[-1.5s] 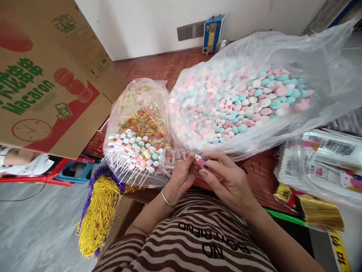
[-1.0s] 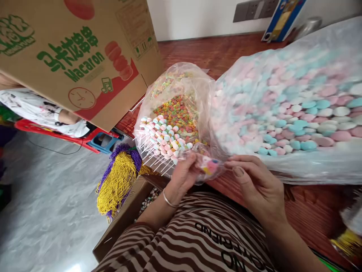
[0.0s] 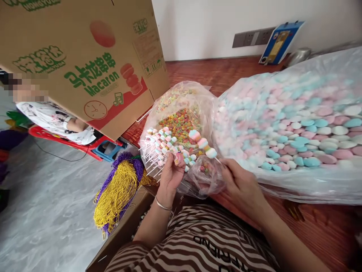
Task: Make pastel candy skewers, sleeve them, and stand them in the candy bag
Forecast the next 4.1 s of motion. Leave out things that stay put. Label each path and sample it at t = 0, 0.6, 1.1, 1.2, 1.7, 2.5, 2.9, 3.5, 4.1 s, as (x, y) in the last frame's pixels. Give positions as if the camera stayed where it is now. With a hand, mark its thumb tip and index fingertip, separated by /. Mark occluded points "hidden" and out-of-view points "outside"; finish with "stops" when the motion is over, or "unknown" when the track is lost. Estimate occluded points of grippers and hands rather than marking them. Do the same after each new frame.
clear printed candy sleeve: (178, 158) (210, 162) (216, 163) (216, 164) (218, 166) (228, 167) (231, 162) (244, 164) (265, 161)
pastel candy skewer with blue ends: (203, 144) (245, 184) (258, 190) (259, 193) (248, 200) (250, 194) (249, 191) (262, 189) (278, 184)
left hand: (171, 149)/(172, 158) (208, 151)/(207, 162) (219, 156)/(211, 162) (220, 156)/(211, 162) (226, 161)/(217, 162) (239, 163)/(232, 161) (245, 154)/(244, 156) (247, 154)/(263, 167) (285, 156)/(283, 173)
right hand: (219, 166)/(214, 166) (279, 221)/(262, 213) (293, 235)/(289, 218) (296, 236)/(296, 224) (291, 231)/(272, 237) (280, 227)/(271, 229) (267, 214)/(253, 222) (281, 214)/(270, 224) (283, 214)/(281, 218)

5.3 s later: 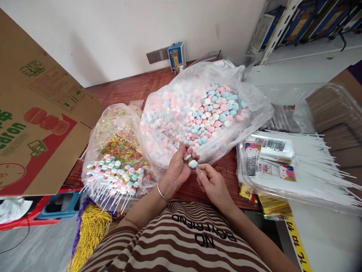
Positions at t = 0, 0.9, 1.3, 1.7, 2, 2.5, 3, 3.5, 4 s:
clear printed candy sleeve: (182, 150) (177, 149) (176, 145) (180, 149) (179, 144) (181, 153) (185, 150) (183, 148) (182, 149)
left hand: (182, 139)/(188, 147) (175, 141)/(180, 129) (177, 133)/(177, 141) (180, 136)/(184, 145) (186, 142)/(191, 151) (179, 134)/(182, 138) (187, 138)/(192, 145) (183, 136)/(188, 144) (179, 134)/(182, 137)
right hand: (196, 172)/(194, 172) (200, 171)/(200, 178) (194, 174)/(189, 176) (195, 169)/(194, 163) (197, 171)/(194, 169) (195, 176)/(195, 178) (198, 170)/(198, 169) (199, 171)/(197, 180) (199, 173)/(196, 170)

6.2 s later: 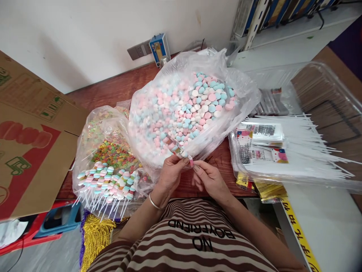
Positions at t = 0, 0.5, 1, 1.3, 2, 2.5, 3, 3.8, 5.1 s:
clear printed candy sleeve: (179, 150) (188, 151) (174, 160) (175, 168) (201, 175) (207, 170) (197, 161) (211, 170) (160, 246)
pastel candy skewer with blue ends: (180, 151) (188, 153) (175, 162) (175, 168) (199, 175) (205, 171) (197, 162) (213, 171) (160, 246)
gold twist tie: hidden hidden hidden hidden (202, 168) (195, 181) (191, 176) (217, 175) hidden
left hand: (190, 159)/(188, 157) (192, 166)/(197, 167) (181, 172)/(182, 174) (177, 177)/(179, 183) (181, 179)/(187, 176) (189, 179)/(192, 177) (192, 175)/(191, 175) (190, 198)/(199, 201) (161, 237)/(169, 226)
right hand: (195, 166)/(187, 164) (193, 170)/(190, 177) (218, 169)/(218, 167) (218, 166)/(218, 167) (205, 186)/(204, 189) (197, 183)/(198, 187) (197, 179)/(191, 177) (212, 183)/(211, 188) (143, 216)/(142, 223)

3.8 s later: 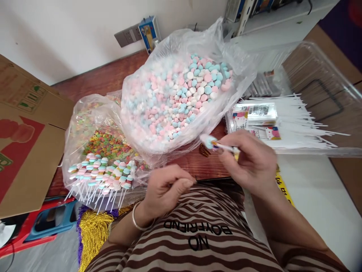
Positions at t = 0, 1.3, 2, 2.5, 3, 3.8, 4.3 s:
clear printed candy sleeve: (211, 143) (162, 226) hidden hidden hidden hidden hidden
pastel candy skewer with blue ends: (213, 144) (162, 226) hidden hidden hidden hidden hidden
clear printed candy sleeve: hidden hidden hidden (242, 111) (257, 96) (192, 156) (183, 154)
left hand: (191, 172)/(200, 175) (162, 217)/(169, 206) (176, 200)/(177, 201) (195, 185)/(203, 181) (208, 195)/(215, 189) (200, 153)/(195, 153) unknown
right hand: (213, 156)/(212, 161) (142, 201)/(142, 207) (234, 162)/(224, 163) (239, 117)/(234, 111) (266, 90)/(256, 95) (205, 158)/(206, 159) (195, 156)/(202, 168)

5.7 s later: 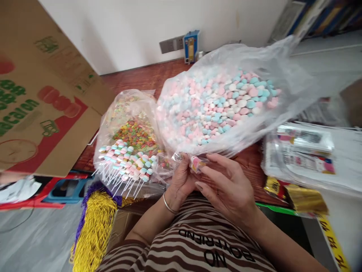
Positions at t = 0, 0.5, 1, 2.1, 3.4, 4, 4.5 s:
clear printed candy sleeve: (189, 161) (90, 212) (97, 201) (159, 159) (174, 156) (182, 152) (185, 149)
pastel candy skewer with pink end: hidden hidden (104, 154) (189, 171) (193, 169) (195, 166) (197, 163)
left hand: (185, 151)/(193, 159) (80, 207)/(94, 211) (88, 197)/(99, 201) (156, 151)/(156, 160) (176, 142)/(178, 140) (186, 139)/(190, 143) (185, 137)/(194, 145)
right hand: (203, 183)/(199, 165) (136, 176)/(136, 176) (107, 159)/(108, 160) (217, 188)/(212, 188) (213, 180)/(209, 190) (210, 185)/(206, 182) (209, 178)/(203, 187)

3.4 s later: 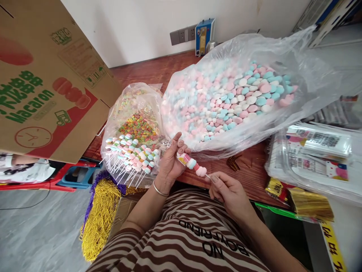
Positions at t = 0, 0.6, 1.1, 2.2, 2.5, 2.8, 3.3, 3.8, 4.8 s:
clear printed candy sleeve: (174, 150) (182, 147) (186, 144) (186, 143) (184, 149) (187, 146) (193, 149) (191, 149) (192, 133)
pastel candy skewer with pink end: (192, 164) (194, 161) (197, 158) (198, 154) (194, 157) (196, 156) (197, 153) (199, 157) (200, 144)
left hand: (177, 137)/(179, 135) (187, 135)/(191, 139) (186, 132)/(194, 141) (186, 134)/(193, 135) (182, 135)/(182, 139) (182, 128)/(188, 139) (186, 128)/(194, 127) (179, 125)/(191, 133) (198, 126)/(202, 134)
right hand: (211, 176)/(207, 185) (209, 181)/(204, 178) (207, 173)/(201, 182) (211, 171)/(207, 170) (207, 171)/(205, 171) (209, 173)/(205, 173) (208, 165)/(203, 173) (211, 171)/(208, 180) (208, 158)/(206, 165)

